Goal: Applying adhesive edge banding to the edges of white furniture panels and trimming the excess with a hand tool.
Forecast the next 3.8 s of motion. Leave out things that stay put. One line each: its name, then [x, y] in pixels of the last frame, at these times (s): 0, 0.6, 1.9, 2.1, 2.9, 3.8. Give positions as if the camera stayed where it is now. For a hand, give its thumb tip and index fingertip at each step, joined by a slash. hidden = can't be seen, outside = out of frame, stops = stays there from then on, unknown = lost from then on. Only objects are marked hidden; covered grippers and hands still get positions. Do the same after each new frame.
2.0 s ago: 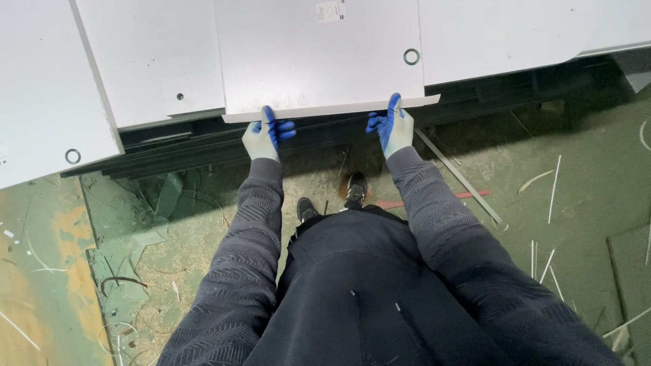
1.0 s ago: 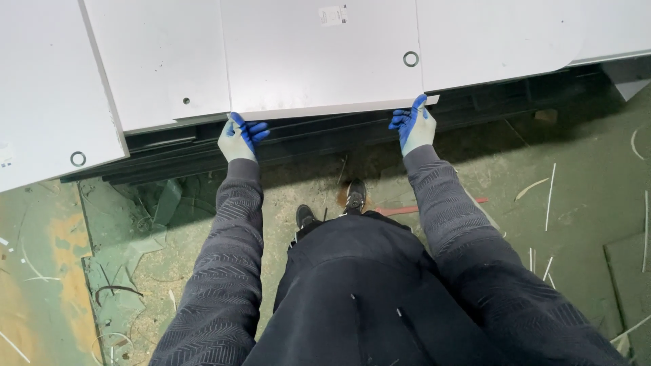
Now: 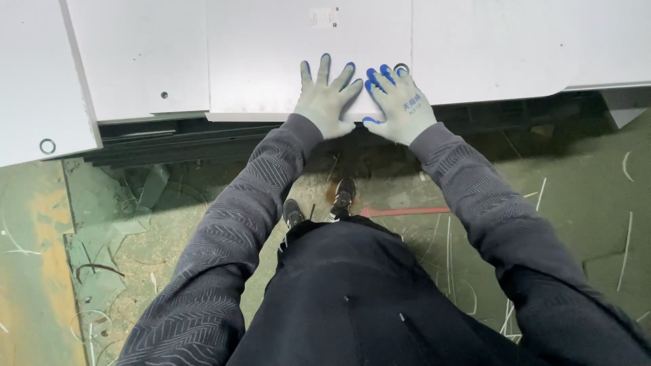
white panel with edge banding attached: [310, 49] [310, 49] [307, 15] [308, 22] [227, 92] outside
left hand: [353, 124]/[360, 80] [350, 117]/[360, 84] [296, 100]/[305, 122] [299, 96]/[299, 132] [134, 176]/[170, 174] outside/[61, 361]
right hand: [363, 121]/[366, 78] [361, 119]/[366, 86] [432, 82]/[428, 91] [429, 89]/[425, 101] [331, 94]/[316, 77] outside

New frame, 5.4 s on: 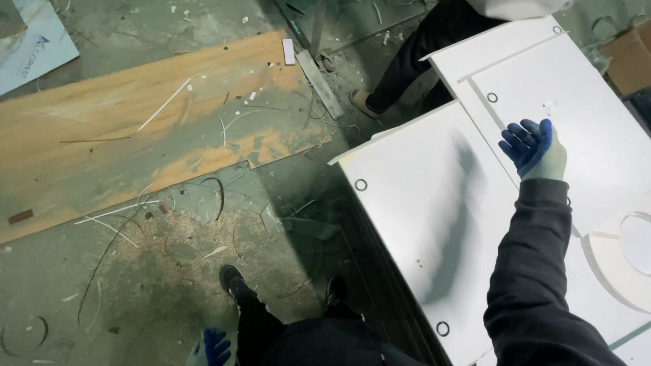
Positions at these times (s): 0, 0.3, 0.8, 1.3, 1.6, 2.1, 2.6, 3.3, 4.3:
left hand: [202, 325]/[215, 331] [151, 255]/[161, 250] outside outside outside outside outside outside outside
right hand: [546, 121]/[522, 123] [334, 156]/[321, 152] outside outside outside outside outside outside outside

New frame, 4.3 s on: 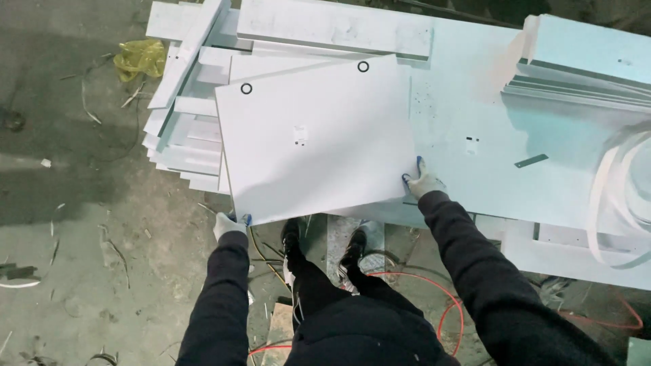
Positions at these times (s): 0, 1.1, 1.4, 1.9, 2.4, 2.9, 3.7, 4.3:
white panel with two black rings: [317, 139] [332, 157] [338, 155] [333, 157] [334, 150] [348, 166] stops
coiled white edge banding strip: [610, 208] [610, 208] [610, 208] [610, 208] [601, 230] [530, 222] [409, 255] [350, 243]
left hand: [248, 214]/[233, 217] [251, 219]/[232, 216] [279, 228]/[273, 232] [268, 216]/[252, 208] [300, 246]/[281, 234] [474, 250]/[489, 231] [339, 262]/[337, 258] [273, 248]/[270, 243]
right hand: [404, 175]/[420, 155] [380, 230]/[383, 238] [401, 227]/[406, 229] [457, 262]/[455, 266] [583, 238]/[618, 239] [553, 236]/[550, 229] [461, 262]/[459, 254] [425, 249]/[426, 243]

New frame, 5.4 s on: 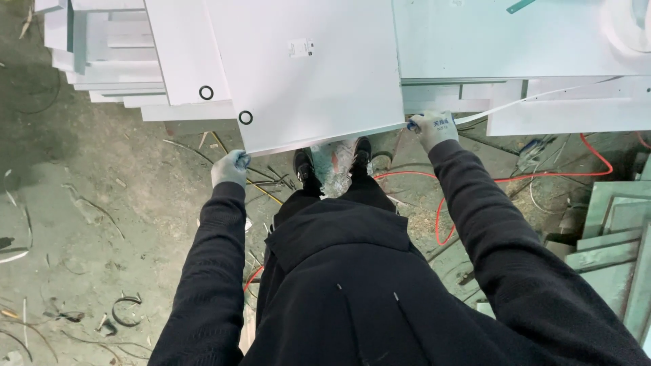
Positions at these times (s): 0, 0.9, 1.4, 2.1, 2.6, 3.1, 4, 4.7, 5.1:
coiled white edge banding strip: [331, 139] [335, 140] [342, 142] [423, 114] [439, 108] [449, 103] [487, 109] [493, 115] [501, 111]
thin metal cutter blade: [521, 5] [521, 5] [521, 5] [521, 5] [501, 23] [495, 55] [463, 105] [468, 105] [472, 102]
left hand: [247, 157]/[245, 152] [245, 162]/[241, 155] [389, 136]/[389, 116] [402, 129]/[395, 125] [409, 124]/[402, 123] [421, 117]/[409, 117] [461, 109]/[452, 107] stops
right hand: [415, 126]/[411, 122] [408, 130]/[413, 124] [398, 131]/[405, 129] [453, 80]/[457, 68] [470, 79]/[493, 30] [488, 64]/[494, 56] [463, 122]/[464, 128] [464, 125]/[461, 130] [462, 125]/[465, 122]

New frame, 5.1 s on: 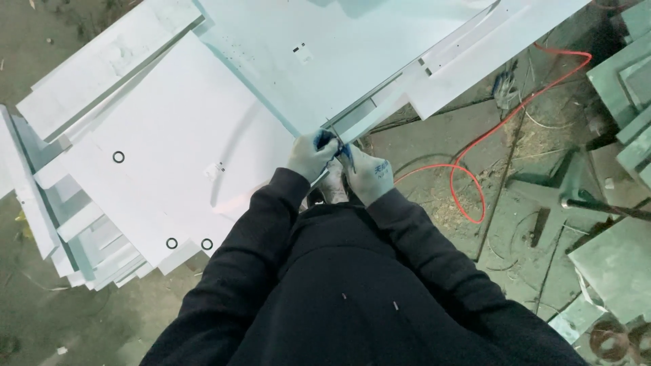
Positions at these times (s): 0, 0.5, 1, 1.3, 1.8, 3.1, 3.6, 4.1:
coiled white edge banding strip: [343, 140] [341, 140] [341, 139] [341, 139] [339, 140] [333, 123] [346, 94] [369, 79]
thin metal cutter blade: [337, 136] [334, 135] [331, 132] [331, 131] [334, 138] [337, 75] stops
left hand: [339, 141]/[338, 141] [338, 140]/[337, 137] [335, 142]/[333, 141] [333, 141]/[333, 140] [330, 138]/[331, 135] [323, 120]/[323, 118] [331, 93]/[339, 91] [361, 72]/[369, 67]
right hand: [345, 155]/[346, 151] [339, 154]/[342, 147] [340, 155]/[343, 151] [338, 155]/[343, 156] [345, 160]/[348, 163] [334, 142]/[335, 139] [352, 88]/[350, 89] [368, 68]/[366, 71]

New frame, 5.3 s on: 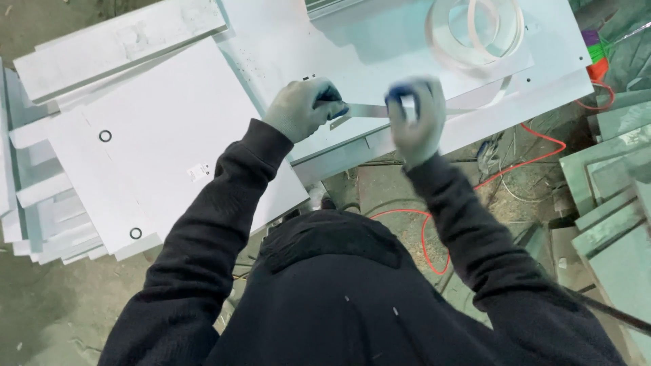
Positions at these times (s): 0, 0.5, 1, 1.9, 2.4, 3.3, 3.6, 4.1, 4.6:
coiled white edge banding strip: [362, 110] [341, 111] [337, 113] [367, 141] [370, 144] [369, 142] [369, 140] [366, 120] [362, 121]
thin metal cutter blade: [339, 122] [349, 119] [372, 146] [378, 134] [380, 137] [378, 135] [378, 132] [363, 189] [344, 99]
left hand: [336, 105]/[340, 101] [323, 111]/[315, 108] [326, 115]/[323, 112] [361, 141]/[366, 136] [365, 145]/[369, 137] [361, 139]/[369, 133] [364, 141]/[370, 135] [350, 120]/[355, 112] [346, 123]/[354, 116]
right hand: [367, 108]/[371, 100] [350, 122]/[354, 133] [364, 146]/[363, 146] [378, 154]/[368, 163] [381, 160]/[373, 171] [375, 157]/[371, 170] [376, 154]/[370, 170] [361, 200]/[360, 207] [332, 138]/[332, 144]

